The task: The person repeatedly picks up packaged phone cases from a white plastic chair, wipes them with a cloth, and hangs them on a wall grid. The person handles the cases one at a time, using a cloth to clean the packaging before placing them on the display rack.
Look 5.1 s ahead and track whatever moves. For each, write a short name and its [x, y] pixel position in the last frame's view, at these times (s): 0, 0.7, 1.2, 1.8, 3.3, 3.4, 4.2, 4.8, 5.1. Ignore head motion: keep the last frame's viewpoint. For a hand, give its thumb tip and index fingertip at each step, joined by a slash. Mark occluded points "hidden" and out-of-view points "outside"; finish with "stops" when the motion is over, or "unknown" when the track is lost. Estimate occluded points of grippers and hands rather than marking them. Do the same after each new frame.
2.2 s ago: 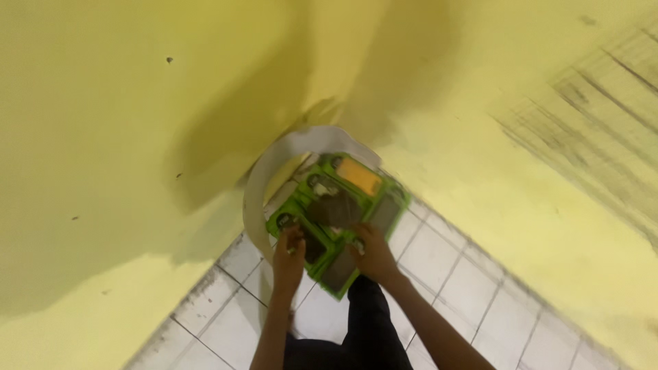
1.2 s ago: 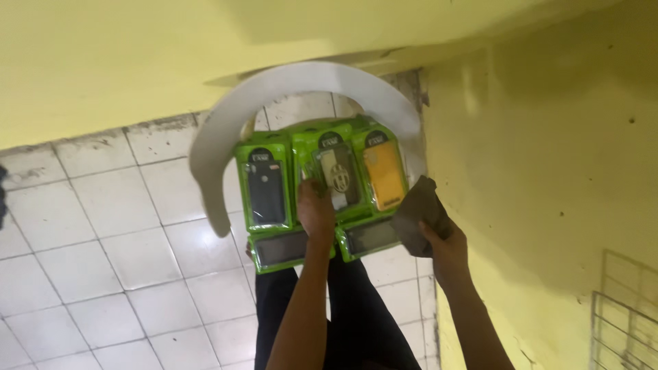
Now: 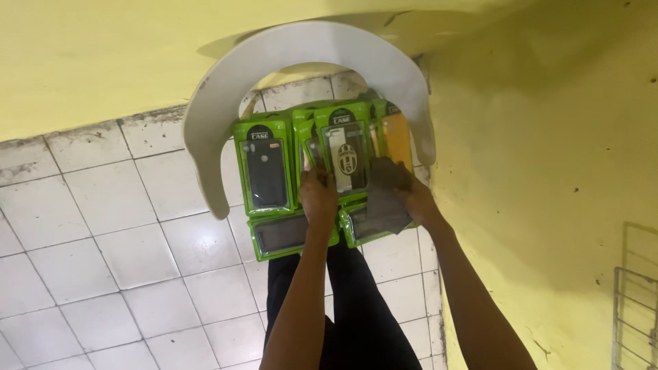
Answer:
dark gray-brown cloth: [387, 195] [377, 206] [402, 225] outside hidden hidden hidden outside outside
Juventus phone case in green packaging: [347, 155] [309, 160] [307, 216] [314, 272] [303, 354] outside [236, 306] [262, 284] [284, 267]
left hand: [329, 177]/[325, 176] [299, 183]/[294, 180] [293, 259]/[282, 218] outside/[297, 365] outside outside outside outside [191, 344]/[223, 307]
right hand: [395, 193]/[399, 164] [384, 207]/[387, 176] [412, 231]/[412, 204] outside unknown

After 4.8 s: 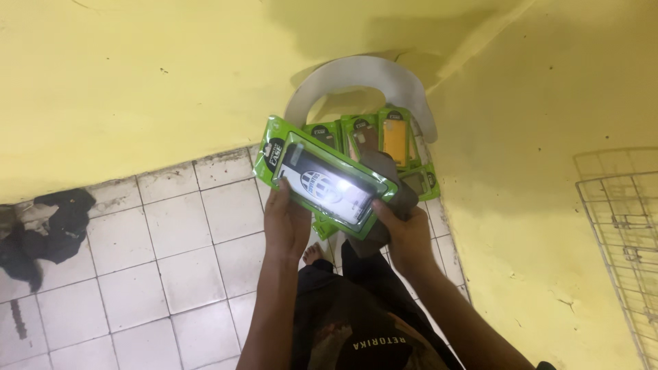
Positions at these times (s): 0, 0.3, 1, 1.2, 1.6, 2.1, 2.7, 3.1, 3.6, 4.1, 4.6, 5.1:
dark gray-brown cloth: [385, 200] [388, 165] [378, 192] [374, 187] [369, 177] [386, 166] [405, 162] stops
Juventus phone case in green packaging: [324, 182] [338, 179] [333, 185] [355, 195] [357, 203] [353, 215] [288, 347] outside outside hidden hidden hidden
left hand: [280, 178]/[296, 164] [306, 168]/[316, 162] [307, 175]/[314, 169] [329, 181]/[336, 179] [332, 188]/[337, 187] [324, 203]/[330, 199] [248, 352]/[251, 326] outside outside unknown
right hand: [383, 205]/[378, 195] [412, 180]/[408, 145] [402, 174]/[403, 174] [393, 169]/[394, 164] [386, 161]/[390, 151] [403, 164]/[412, 148] [285, 301]/[278, 290] outside outside unknown

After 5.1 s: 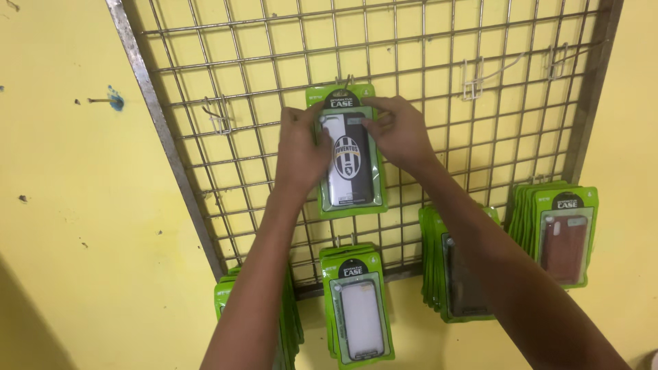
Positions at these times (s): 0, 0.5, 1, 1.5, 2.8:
left hand: [324, 131]/[321, 98] [344, 190]/[334, 153] outside outside outside
right hand: [365, 121]/[364, 97] [401, 178]/[399, 146] outside outside outside

